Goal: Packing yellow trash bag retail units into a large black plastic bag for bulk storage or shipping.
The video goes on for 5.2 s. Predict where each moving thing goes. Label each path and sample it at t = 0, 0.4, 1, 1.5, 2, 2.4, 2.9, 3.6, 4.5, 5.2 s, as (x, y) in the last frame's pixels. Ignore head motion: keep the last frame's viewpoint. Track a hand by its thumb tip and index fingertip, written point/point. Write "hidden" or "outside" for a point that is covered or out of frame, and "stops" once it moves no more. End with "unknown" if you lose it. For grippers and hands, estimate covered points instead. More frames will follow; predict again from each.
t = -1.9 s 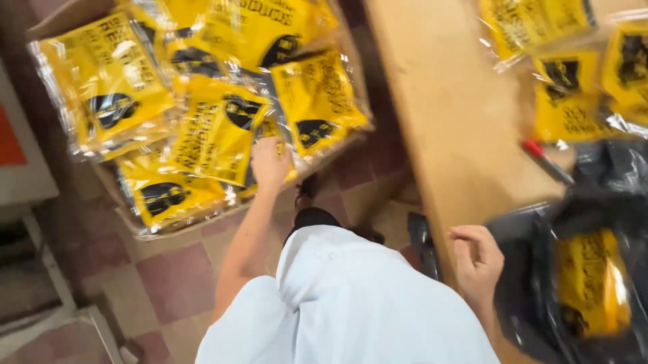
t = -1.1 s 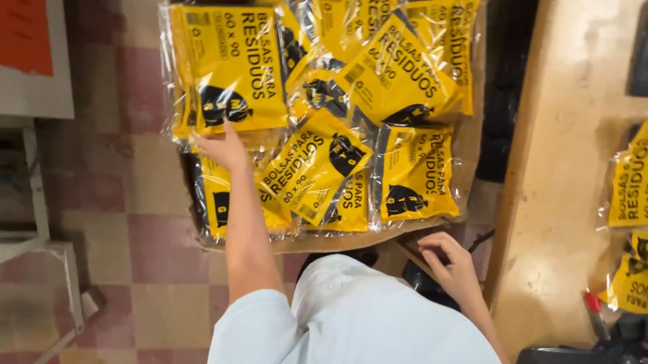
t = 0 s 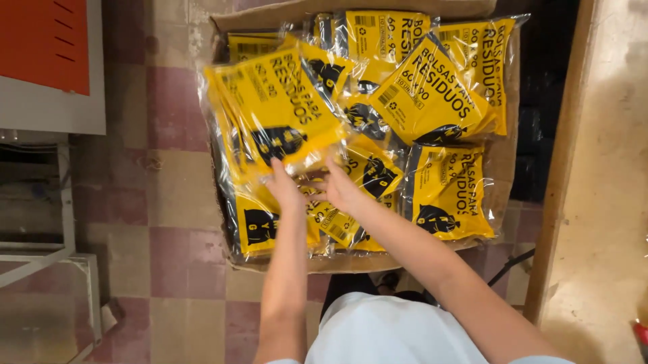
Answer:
stack of yellow trash bag packs: (275, 113) (284, 205) (299, 210) (311, 239) (480, 309) outside outside outside outside outside
single yellow trash bag pack: (324, 73) (284, 134) (285, 138) (265, 164) (434, 147) outside (629, 280) stops
left hand: (275, 153)/(274, 171) (331, 236)/(324, 235) (278, 189)/(248, 186) (282, 238)/(263, 223) (386, 262)/(359, 232) (623, 341)/(608, 301) (634, 317)/(622, 285) (642, 292)/(626, 266) (614, 311)/(585, 279) (633, 334)/(626, 309)
right hand: (327, 152)/(320, 162) (331, 208)/(341, 201) (332, 215)/(335, 212) (323, 226)/(331, 211) (461, 294)/(473, 269) outside outside outside outside outside

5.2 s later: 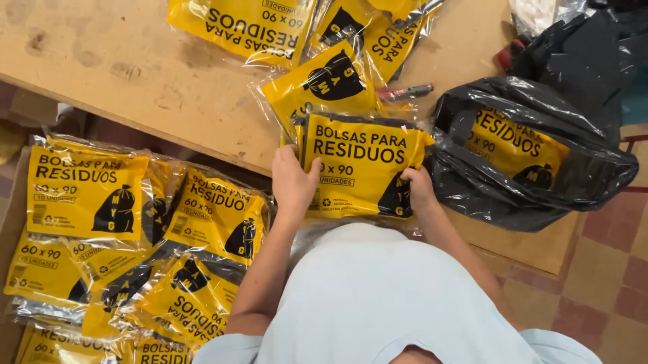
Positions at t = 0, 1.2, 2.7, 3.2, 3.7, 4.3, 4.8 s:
stack of yellow trash bag packs: (362, 169) (380, 169) (360, 182) (284, 232) (195, 292) (350, 158) (353, 155)
single yellow trash bag pack: (322, 91) (322, 91) (322, 91) (326, 129) (330, 119) (357, 155) hidden
left hand: (316, 159)/(297, 152) (314, 162)/(299, 159) (337, 189)/(318, 184) unknown
right hand: (398, 178)/(396, 159) (455, 182)/(474, 157) (385, 184)/(405, 171) (294, 92)/(279, 65) (370, 78)/(370, 81) (382, 162)/(385, 137) (366, 156)/(382, 142)

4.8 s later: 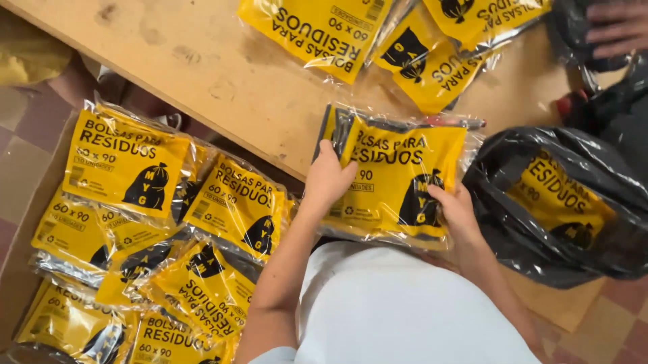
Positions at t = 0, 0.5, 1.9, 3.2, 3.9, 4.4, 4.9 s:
stack of yellow trash bag packs: (395, 180) (394, 174) (401, 183) (381, 162) stops
left hand: (357, 166)/(336, 153) (354, 156)/(326, 142) (366, 162)/(339, 144) (318, 172)/(288, 160) (309, 193)/(289, 178) (246, 247)/(228, 256) (215, 180)/(215, 178)
right hand: (413, 187)/(429, 174) (408, 190)/(428, 171) (424, 194)/(450, 183) (414, 160)/(446, 123) (365, 129)/(384, 90) (350, 286)/(336, 284) (293, 292)/(283, 290)

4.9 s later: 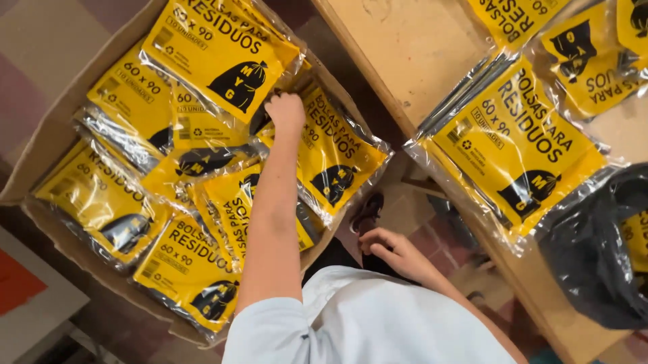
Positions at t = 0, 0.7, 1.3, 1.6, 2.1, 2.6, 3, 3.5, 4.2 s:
stack of yellow trash bag packs: (511, 147) (511, 147) (511, 147) (511, 147) (511, 147) (511, 147) (511, 147) (511, 168) (479, 149)
small bunch of yellow trash bag packs: (332, 152) (326, 158) (324, 172) (322, 176) (405, 229) outside outside (613, 169) hidden
left hand: (292, 106)/(292, 105) (294, 121)/(295, 113) (306, 132)/(307, 129) (302, 140)/(296, 120) (349, 207)/(346, 216) (480, 294)/(456, 257) (487, 230)/(495, 228) (521, 100)/(503, 89) (483, 111)/(461, 81)
right hand: (372, 245)/(359, 240) (352, 243)/(343, 235) (356, 243)/(349, 237) (365, 247)/(357, 239) (391, 250)/(382, 242) (538, 267)/(537, 239) outside/(627, 293) outside/(629, 174) (541, 179)/(537, 188)

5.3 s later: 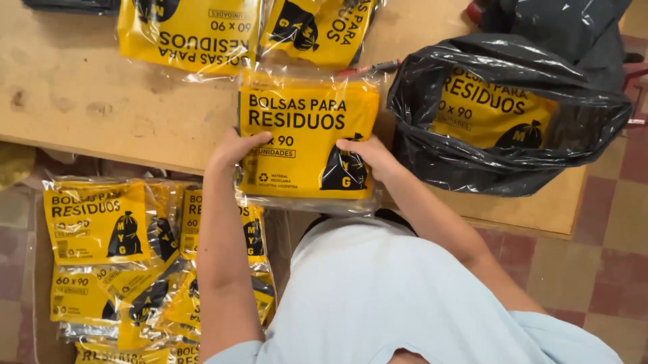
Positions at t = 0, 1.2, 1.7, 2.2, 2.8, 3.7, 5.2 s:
stack of yellow trash bag packs: (307, 140) (299, 158) (296, 159) (306, 181) (501, 131) (496, 151) (485, 111)
large black plastic bag: (501, 113) (501, 113) (501, 113) (501, 113) (501, 113) (462, 65) (440, 119)
left hand: (280, 139)/(253, 134) (263, 174)/(276, 181) (268, 179)/(280, 184) (279, 195)/(300, 198) (505, 98)/(520, 71) (472, 80)/(485, 75) (542, 173)/(524, 165)
right hand: (329, 143)/(344, 135) (260, 110)/(291, 91) (267, 95)/(290, 90) (291, 168)/(285, 145) (511, 150)/(505, 140) (521, 172)/(503, 171) (497, 217)/(516, 206)

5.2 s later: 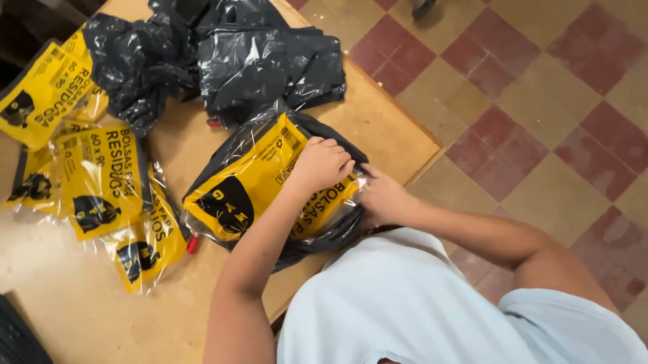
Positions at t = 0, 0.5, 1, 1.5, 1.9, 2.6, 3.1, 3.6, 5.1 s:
stack of yellow trash bag packs: (268, 182) (270, 204) (270, 204) (270, 204) (270, 204) (278, 204) (279, 204) (263, 221) hidden
large black plastic bag: (278, 187) (279, 201) (253, 202) (264, 221) (262, 222) (270, 201) (246, 210) (257, 216) (287, 200)
left hand: (352, 161)/(343, 163) (269, 142)/(256, 131) (176, 162)/(182, 176) (175, 266)/(191, 268) (197, 279)/(190, 293) (152, 224)/(159, 226) (111, 219)/(109, 235) (306, 287)/(298, 286) (285, 242)/(275, 239)
right hand: (360, 222)/(363, 200) (322, 232)/(330, 230) (317, 205)/(330, 227) (255, 120)/(281, 130) (278, 149)/(272, 164) (290, 232)/(229, 222) (291, 235)/(235, 221) (295, 254)/(295, 223) (270, 225)/(278, 217)

